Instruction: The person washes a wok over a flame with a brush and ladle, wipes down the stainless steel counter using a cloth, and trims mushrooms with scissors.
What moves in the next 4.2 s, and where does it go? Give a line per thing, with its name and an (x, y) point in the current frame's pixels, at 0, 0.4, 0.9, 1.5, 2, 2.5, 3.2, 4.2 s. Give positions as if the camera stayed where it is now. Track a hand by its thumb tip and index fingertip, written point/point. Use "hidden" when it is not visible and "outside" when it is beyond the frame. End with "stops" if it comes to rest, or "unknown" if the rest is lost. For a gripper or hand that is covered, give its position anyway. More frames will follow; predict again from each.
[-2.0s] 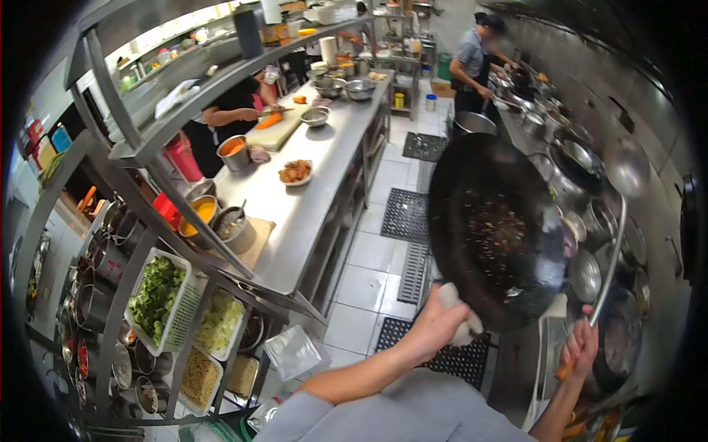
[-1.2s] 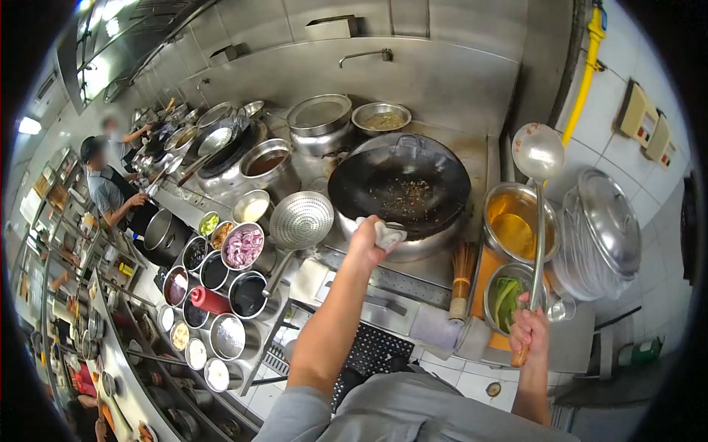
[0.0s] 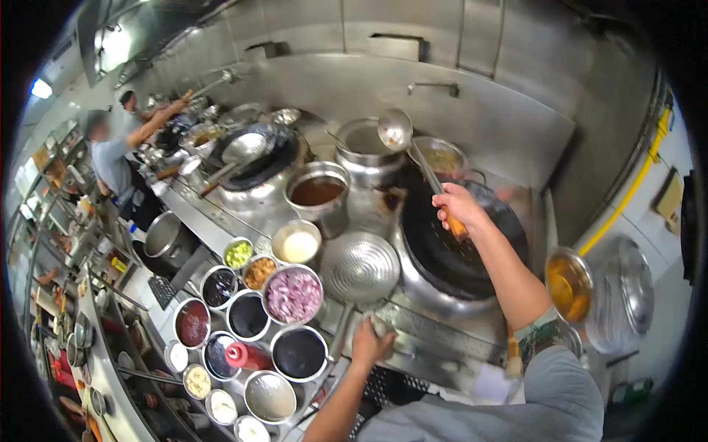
long steel ladle with wooden handle: (420, 166) (397, 145) (482, 159) (556, 244) (549, 231) (530, 240) hidden (398, 144)
perforated steel skimmer: (360, 270) (360, 270) (376, 276) (446, 209) (460, 207) (381, 184) (363, 268) (360, 265)
left hand: (394, 335)/(368, 317) (357, 330)/(345, 315) (379, 343)/(376, 339) (438, 258)/(435, 259) (447, 245)/(447, 237) (375, 265)/(364, 237) (350, 312)/(362, 314) (334, 393)/(322, 382)
right hand: (434, 201)/(434, 197) (405, 142)/(411, 142) (508, 164)/(509, 166) (578, 271)/(577, 275) (572, 298)/(575, 267) (550, 282)/(546, 262) (392, 132)/(398, 134) (418, 131)/(420, 134)

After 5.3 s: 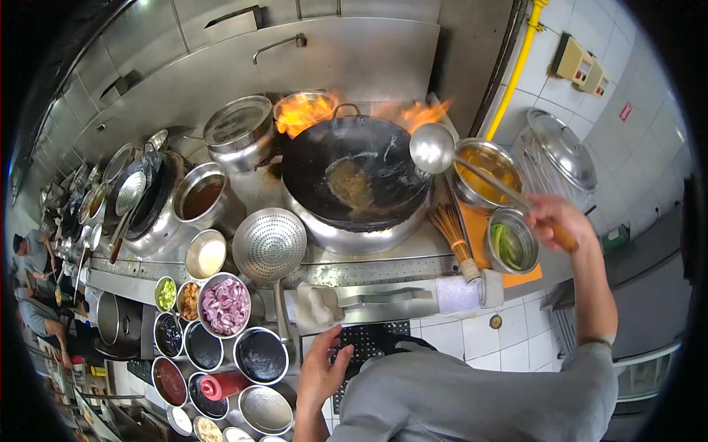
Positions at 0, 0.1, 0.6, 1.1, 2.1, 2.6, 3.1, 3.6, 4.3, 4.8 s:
long steel ladle with wooden handle: (483, 177) (484, 189) (488, 169) (487, 153) stops
crumpled off-white cloth: (317, 305) (317, 305) (317, 305) (317, 305) (317, 305) (317, 305) (320, 297) (316, 297) (378, 234) (380, 235)
bamboo wok brush: (455, 240) (455, 240) (455, 240) (454, 233) (379, 143) (357, 184) (363, 174) (409, 160) (423, 133) (392, 137)
left hand: (350, 350)/(338, 330) (354, 348)/(343, 327) (353, 355)/(341, 335) (348, 366)/(334, 347) (330, 373)/(314, 363) (318, 311)/(299, 304) (327, 300)/(312, 298) (310, 293)/(311, 289) (368, 212)/(381, 215) (374, 219)/(382, 219)
right hand: (534, 212)/(523, 207) (542, 236)/(526, 222) (520, 222)/(517, 201) (464, 258)/(471, 240) (406, 147)/(392, 142) (395, 184)/(373, 174) (398, 172)/(386, 170) (438, 158)/(427, 157) (459, 140)/(446, 133) (414, 149)/(406, 140)

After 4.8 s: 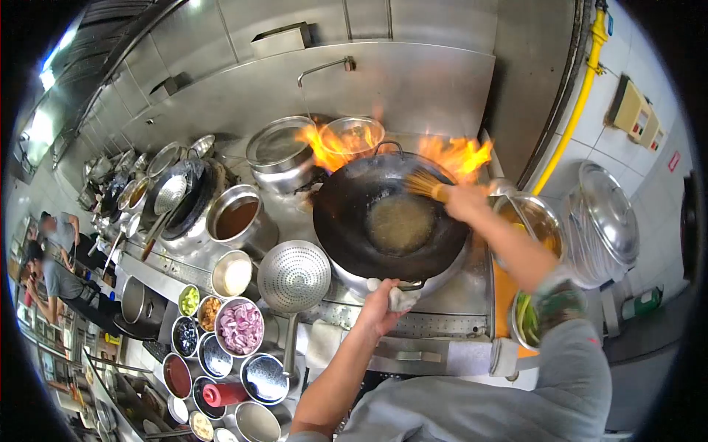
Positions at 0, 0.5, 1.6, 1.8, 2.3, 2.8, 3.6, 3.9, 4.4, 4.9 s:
black wok: (392, 218) (391, 218) (280, 129) (292, 101) (315, 127) (343, 160) (395, 224) stops
long steel ladle with wooden handle: (520, 215) (520, 215) (520, 215) (520, 215) (520, 215) (468, 182) (372, 134) (297, 141) (310, 135) (323, 128)
crumpled off-white cloth: (398, 296) (396, 293) (277, 160) (295, 129) (302, 150) (307, 226) (326, 359) (331, 345) (334, 333) (329, 326)
bamboo wok brush: (431, 188) (409, 209) (466, 314) (472, 308) (467, 316) stops
left hand: (395, 279)/(404, 279) (395, 284)/(404, 280) (288, 154)/(276, 160) (306, 131)/(289, 132) (304, 138)/(305, 139) unknown
right hand: (452, 205)/(446, 193) (448, 232)/(438, 210) (471, 357)/(485, 338) (468, 352)/(483, 332) (528, 315)/(540, 295) unknown

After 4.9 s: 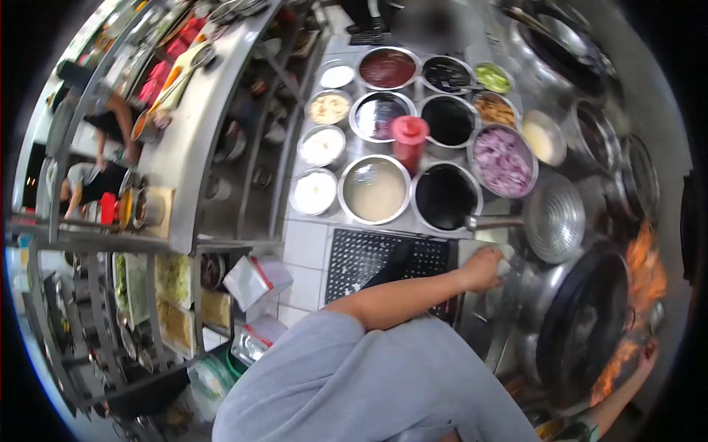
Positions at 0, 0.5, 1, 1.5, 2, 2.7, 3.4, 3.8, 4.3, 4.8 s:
long steel ladle with wooden handle: (665, 263) (667, 275) (660, 227) (637, 350) (602, 430) (647, 333) (658, 221) (648, 204) (659, 280) (588, 410)
crumpled off-white cloth: (501, 261) (489, 268) (491, 263) (499, 271) (497, 271) (489, 269) stops
left hand: (498, 281)/(499, 260) (491, 282)/(491, 255) (490, 276)/(487, 251) (499, 281)/(499, 261) (501, 281)/(496, 249) (391, 299)/(376, 272) (296, 307)/(294, 310) (334, 273)/(331, 274) (341, 269)/(338, 269) (310, 273)/(307, 273)
right hand: (641, 338)/(634, 334) (652, 314)/(656, 305) (668, 248)/(667, 256) (640, 352)/(639, 356) outside (653, 235)/(659, 230) (654, 238)/(651, 239) (657, 212)/(657, 217) (664, 320)/(663, 318) (570, 436)/(566, 441)

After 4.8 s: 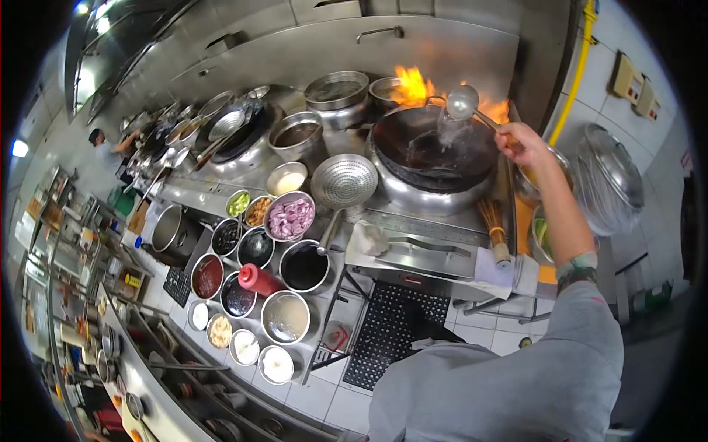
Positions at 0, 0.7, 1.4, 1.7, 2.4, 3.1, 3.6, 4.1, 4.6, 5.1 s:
black wok: (435, 148) (435, 148) (435, 148) (435, 148) (435, 148) (435, 148) (435, 148) (435, 148) (434, 147) (420, 124)
long steel ladle with wooden handle: (487, 122) (523, 149) (549, 172) stops
bamboo wok brush: (494, 230) (494, 230) (492, 225) (527, 180) (449, 129) (436, 126) (427, 128) (419, 135) (491, 92) (536, 161)
left hand: (361, 399)/(362, 403) (356, 373)/(358, 378) (378, 421)/(381, 427) (379, 414)/(382, 419) (403, 417)/(409, 423) (394, 407)/(397, 412) (384, 389)/(381, 392) (431, 228)/(417, 217) (464, 182)/(448, 181) (439, 141)/(420, 140)
right hand: (498, 130)/(503, 132) (570, 207)/(567, 194) (494, 243)/(499, 237) (539, 204)/(533, 203) (446, 136)/(445, 128) (444, 137)/(444, 132) (449, 143)/(447, 138) (443, 150)/(440, 140) (513, 109)/(510, 101) (569, 191)/(565, 175)

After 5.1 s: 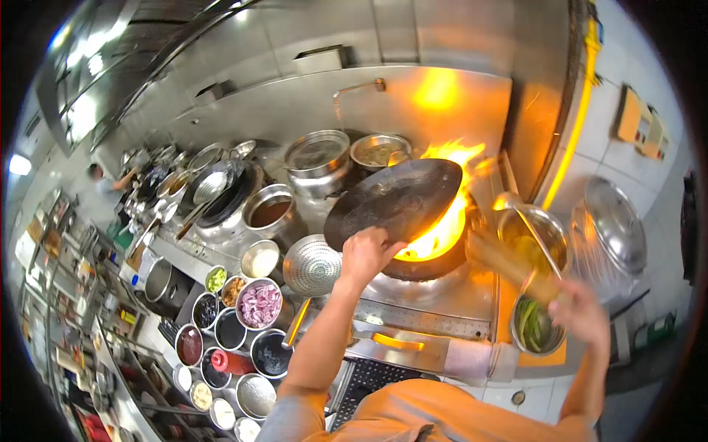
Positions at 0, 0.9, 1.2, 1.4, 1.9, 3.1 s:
black wok: (394, 206) (404, 225) (412, 226) (405, 229) (405, 229) hidden
left hand: (402, 247)/(380, 247) (426, 275)/(412, 268) (434, 289)/(425, 273) (411, 337)/(392, 310) outside outside
right hand: (549, 308)/(550, 282) (397, 375)/(392, 355) (371, 402)/(355, 389) (361, 411)/(346, 399) (396, 380)/(392, 361) (377, 413)/(376, 409)

